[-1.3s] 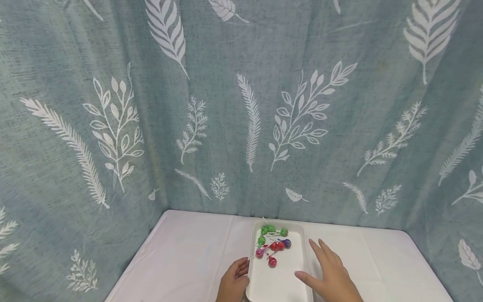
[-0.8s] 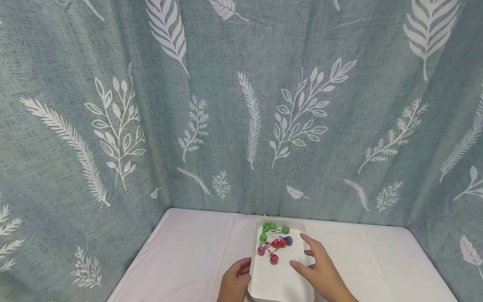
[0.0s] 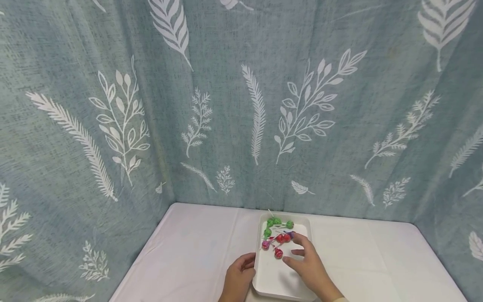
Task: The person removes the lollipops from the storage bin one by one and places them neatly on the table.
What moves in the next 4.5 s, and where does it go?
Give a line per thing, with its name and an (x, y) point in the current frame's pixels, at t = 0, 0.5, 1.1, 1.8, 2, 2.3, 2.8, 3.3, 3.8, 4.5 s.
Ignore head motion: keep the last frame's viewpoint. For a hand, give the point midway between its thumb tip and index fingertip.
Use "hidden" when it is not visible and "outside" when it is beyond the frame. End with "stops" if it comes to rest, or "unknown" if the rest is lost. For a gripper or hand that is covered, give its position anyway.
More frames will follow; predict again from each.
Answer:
red lollipop: (278, 253) (278, 253) (278, 253) (280, 250) (281, 250) (280, 249) (285, 245) (290, 243) (300, 238) (316, 240)
right hand: (277, 241) (270, 241) (267, 248) (270, 247) (272, 246) (273, 248) (276, 242) (279, 239) (291, 234) (306, 235)

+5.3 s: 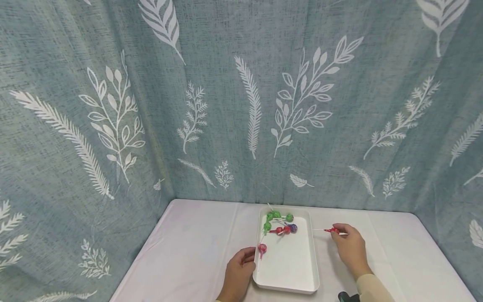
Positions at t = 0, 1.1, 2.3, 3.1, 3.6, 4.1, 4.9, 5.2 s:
red lollipop: (331, 231) (347, 239) stops
right hand: (321, 226) (340, 233) (345, 234) (347, 230) (334, 225) (315, 223) (290, 225) (283, 224)

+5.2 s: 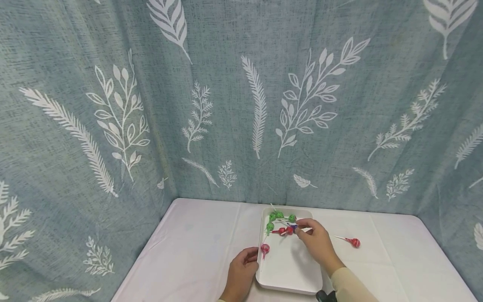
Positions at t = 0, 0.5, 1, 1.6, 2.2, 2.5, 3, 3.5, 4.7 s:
pink lollipop: (265, 251) (265, 251) (265, 251) (265, 251) (266, 255) (267, 256) (268, 257) (270, 256) (288, 239)
right hand: (286, 224) (272, 231) (260, 236) (256, 243) (254, 249) (256, 249) (257, 247) (260, 245) (278, 233)

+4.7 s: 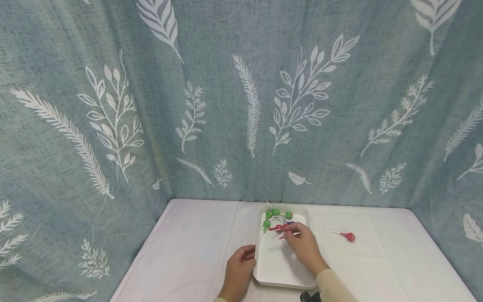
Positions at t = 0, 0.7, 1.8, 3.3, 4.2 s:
pink lollipop: (285, 236) (300, 228) (311, 231) (342, 242) (345, 240)
right hand: (274, 230) (289, 224) (301, 226) (332, 235) (339, 233)

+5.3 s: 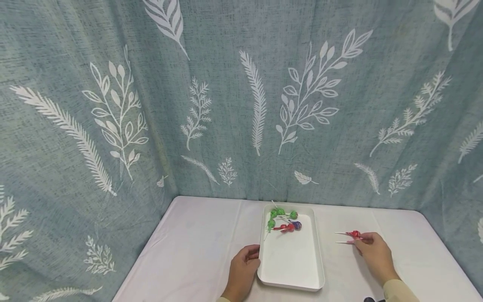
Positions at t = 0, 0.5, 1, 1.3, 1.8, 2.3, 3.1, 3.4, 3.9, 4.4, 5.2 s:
right hand: (345, 234) (350, 235) (349, 230) (340, 228) (320, 225) (301, 221) (288, 218) (285, 219) (283, 221) (284, 227) (282, 222)

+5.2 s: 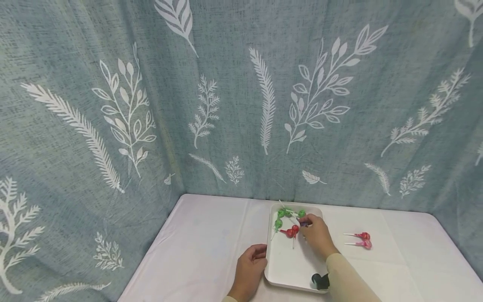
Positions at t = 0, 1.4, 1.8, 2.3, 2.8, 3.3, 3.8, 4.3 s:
purple lollipop: (303, 224) (316, 221) (322, 224) (328, 227) (332, 230) (337, 233) (342, 238) (347, 242)
right hand: (289, 222) (304, 219) (311, 220) (317, 224) (320, 227) (325, 229) (330, 233) (336, 237)

